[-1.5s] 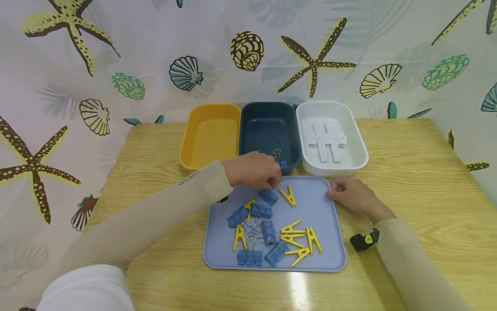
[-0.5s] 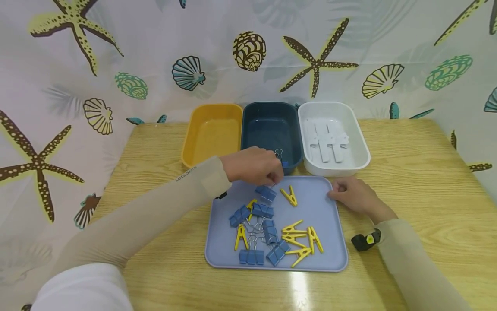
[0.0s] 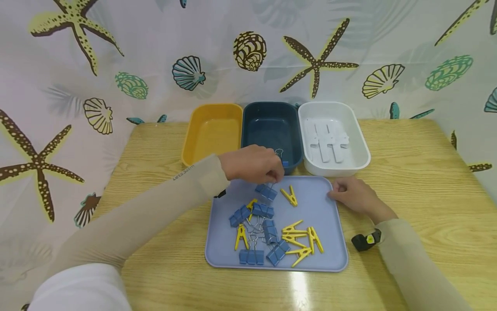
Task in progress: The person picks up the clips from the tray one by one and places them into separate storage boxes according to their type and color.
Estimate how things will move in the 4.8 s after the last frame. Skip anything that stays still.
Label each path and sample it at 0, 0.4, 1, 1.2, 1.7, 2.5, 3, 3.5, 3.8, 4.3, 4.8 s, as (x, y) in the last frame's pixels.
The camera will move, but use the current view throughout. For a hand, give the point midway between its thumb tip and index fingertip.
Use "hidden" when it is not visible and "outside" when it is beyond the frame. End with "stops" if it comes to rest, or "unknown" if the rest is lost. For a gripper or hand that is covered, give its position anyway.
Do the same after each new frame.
blue binder clip: (266, 192) (266, 188) (267, 186) (268, 184) (270, 175) (275, 162) (274, 157) (276, 155) (275, 153) (272, 151) (267, 148)
left hand: (277, 181) (278, 177) (278, 176) (277, 173) (278, 164) (281, 152) (279, 147) (279, 144) (278, 142) (275, 140) (270, 137)

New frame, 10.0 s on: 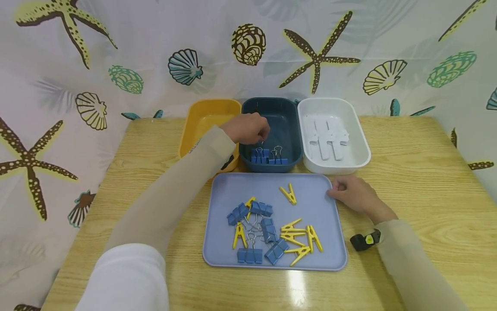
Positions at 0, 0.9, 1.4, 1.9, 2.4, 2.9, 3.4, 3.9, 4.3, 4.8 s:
left hand: (264, 141) (262, 140) (262, 140) (260, 139) (257, 139) (259, 139) (259, 141) (259, 146) (258, 149) (257, 153)

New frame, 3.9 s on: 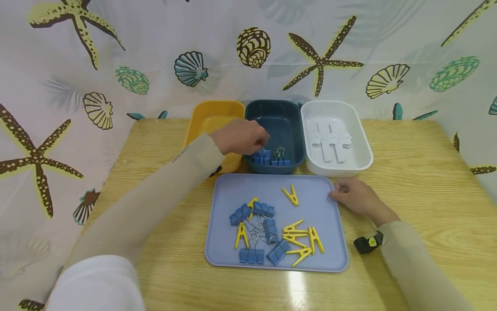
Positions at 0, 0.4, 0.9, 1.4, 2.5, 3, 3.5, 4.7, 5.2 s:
blue binder clip: (240, 214) (240, 214) (240, 214) (240, 214) (240, 214) (240, 214) (240, 214) (236, 224) (237, 218)
left hand: (262, 148) (262, 150) (261, 154) (260, 159) (261, 177) (257, 189) (252, 210) (237, 216) (241, 212)

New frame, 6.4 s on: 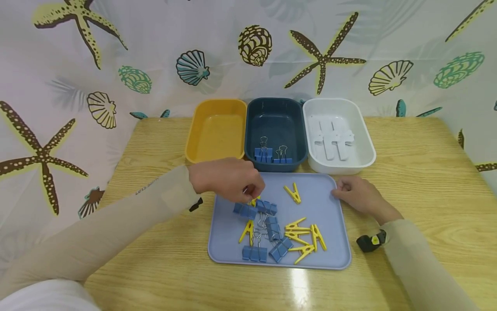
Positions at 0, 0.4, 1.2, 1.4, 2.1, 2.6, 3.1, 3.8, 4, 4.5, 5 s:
blue binder clip: (245, 211) (246, 204) (248, 194) (251, 191) (256, 183) (259, 178) (263, 175) (265, 171) (266, 170) (267, 166) (268, 162)
left hand: (252, 197) (252, 192) (253, 183) (255, 179) (260, 170) (262, 166) (265, 162) (267, 158) (268, 156) (269, 153) (270, 149)

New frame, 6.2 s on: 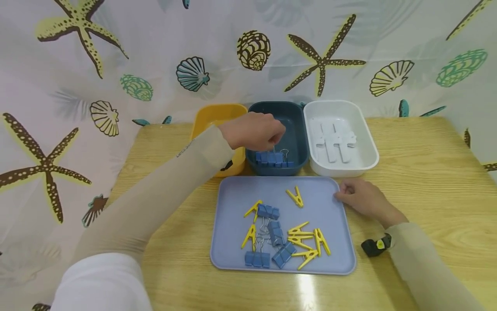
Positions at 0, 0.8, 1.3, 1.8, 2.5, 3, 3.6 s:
blue binder clip: (272, 157) (274, 152) (276, 147) (277, 144) (283, 143) stops
left hand: (273, 144) (275, 140) (277, 135) (279, 131) (286, 130) stops

